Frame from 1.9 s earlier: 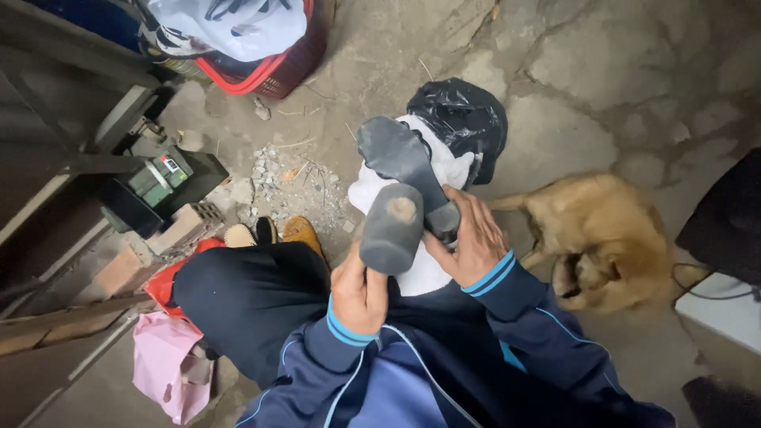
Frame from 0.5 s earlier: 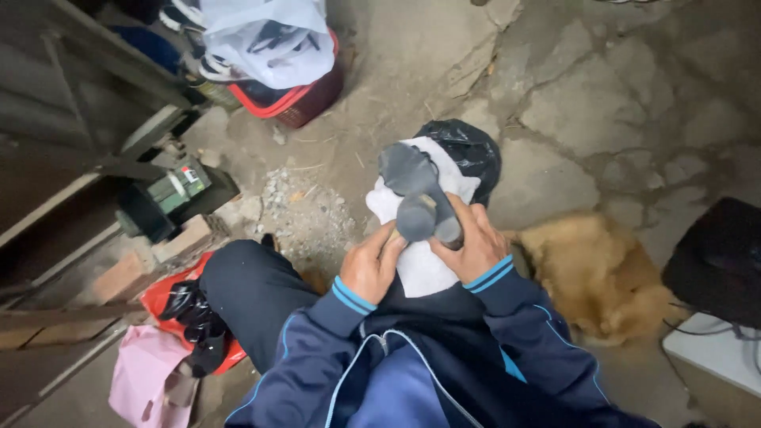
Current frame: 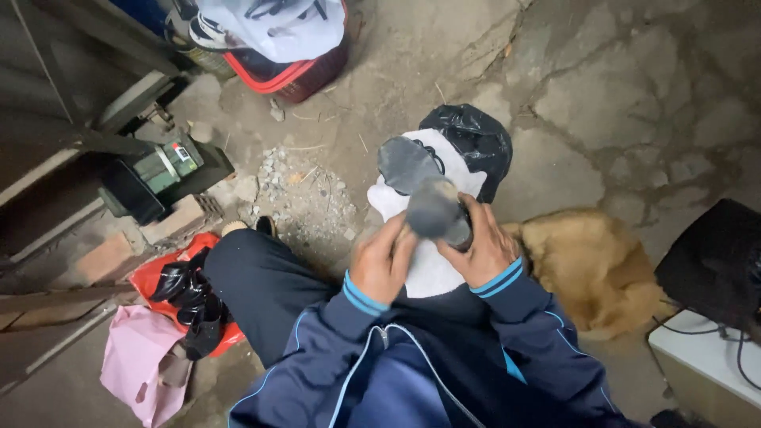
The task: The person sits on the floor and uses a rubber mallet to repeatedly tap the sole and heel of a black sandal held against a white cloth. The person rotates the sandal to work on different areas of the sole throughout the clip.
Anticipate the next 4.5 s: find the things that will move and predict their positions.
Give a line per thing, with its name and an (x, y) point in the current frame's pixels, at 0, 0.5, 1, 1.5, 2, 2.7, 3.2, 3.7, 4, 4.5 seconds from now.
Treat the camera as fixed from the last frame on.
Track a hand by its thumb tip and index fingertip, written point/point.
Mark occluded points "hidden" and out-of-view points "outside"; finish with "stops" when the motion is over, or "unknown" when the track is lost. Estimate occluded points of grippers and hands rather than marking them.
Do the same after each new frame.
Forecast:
rubber mallet: (433, 209) (433, 228) (385, 240) (356, 228) (395, 215) (420, 168) (415, 159) (396, 138) (414, 150) (409, 144)
black heeled sandal: (419, 178) (429, 188) (386, 200) (354, 198) (389, 186) (448, 208) (447, 205) (450, 208) (454, 211) (460, 215)
left hand: (411, 237)/(418, 216) (414, 250)/(414, 224) (366, 265)/(367, 238) (341, 251)/(337, 221) (375, 237)/(374, 208) (406, 196)/(407, 195) (398, 178)/(397, 180) (386, 167)/(385, 183) (400, 170)/(400, 171) (400, 167)/(395, 162)
right hand: (442, 238)/(462, 195) (442, 249)/(469, 209) (407, 256)/(428, 209) (379, 248)/(398, 203) (411, 242)/(432, 194) (449, 239)/(465, 193) (455, 240)/(472, 197) (460, 244)/(481, 207) (462, 247)/(485, 211) (466, 249)/(492, 216)

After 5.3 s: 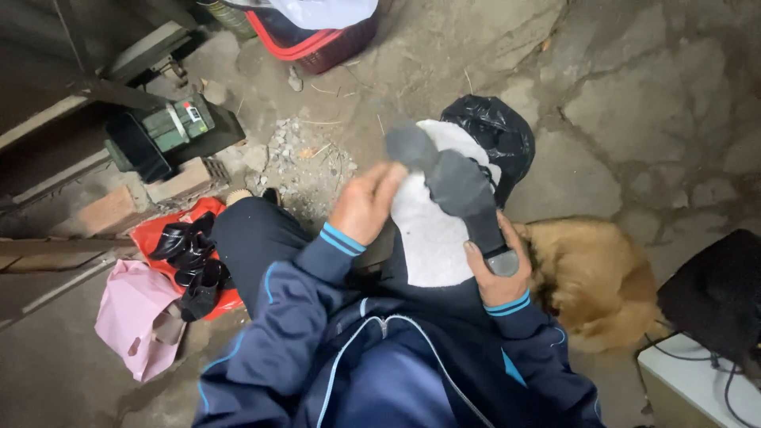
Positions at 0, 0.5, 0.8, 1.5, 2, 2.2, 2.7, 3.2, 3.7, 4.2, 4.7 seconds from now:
rubber mallet: (410, 146) (397, 163) (404, 166) (437, 204) (444, 212) (442, 208) (443, 208) (428, 216) (433, 219) (433, 222) (423, 216)
black heeled sandal: (472, 206) (468, 199) (469, 188) (460, 166) (451, 168) (451, 166) (453, 170) (451, 176) (452, 174) (457, 180) (455, 173)
left hand: (391, 164)/(396, 171) (382, 182)/(393, 185) (397, 188)/(397, 204) (414, 221)/(416, 199) (425, 227)/(429, 203) (420, 228)/(423, 203) (423, 229)/(424, 206) (411, 235)/(413, 218) (413, 235)/(419, 226) (416, 238)/(421, 221) (404, 236)/(411, 232)
right hand: (470, 243)/(502, 217) (467, 238)/(497, 210) (467, 226)/(498, 198) (462, 215)/(487, 179) (452, 231)/(484, 188) (446, 230)/(478, 186) (448, 231)/(481, 185) (444, 234)/(476, 186) (447, 234)/(480, 188) (452, 245)/(478, 211) (451, 239)/(476, 206)

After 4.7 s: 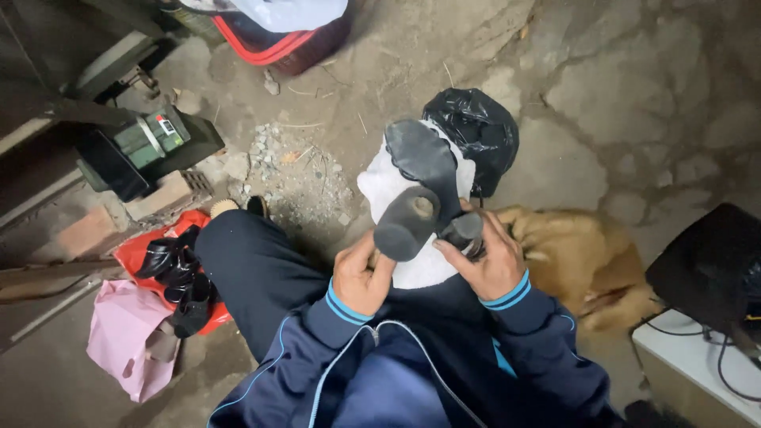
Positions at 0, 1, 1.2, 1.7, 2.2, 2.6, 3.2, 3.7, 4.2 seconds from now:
rubber mallet: (407, 224) (413, 211) (424, 208) (450, 200) (433, 195) (427, 194) (420, 185) (431, 188) (403, 169)
black heeled sandal: (435, 177) (403, 183) (394, 179) (401, 189) (400, 184) (403, 183) (430, 213) (445, 216) (438, 209)
left hand: (389, 245)/(395, 241) (397, 234)/(398, 220) (400, 230)/(402, 207) (421, 217)/(417, 194) (415, 222)/(408, 198) (406, 219)/(400, 191) (402, 221)/(397, 193) (412, 220)/(408, 191) (390, 211)/(388, 192)
right hand: (437, 244)/(459, 210) (430, 238)/(458, 203) (429, 238)/(456, 210) (430, 245)/(453, 217) (425, 236)/(453, 207) (424, 228)/(448, 206) (428, 233)/(449, 202) (443, 238)/(456, 197) (451, 243)/(462, 207)

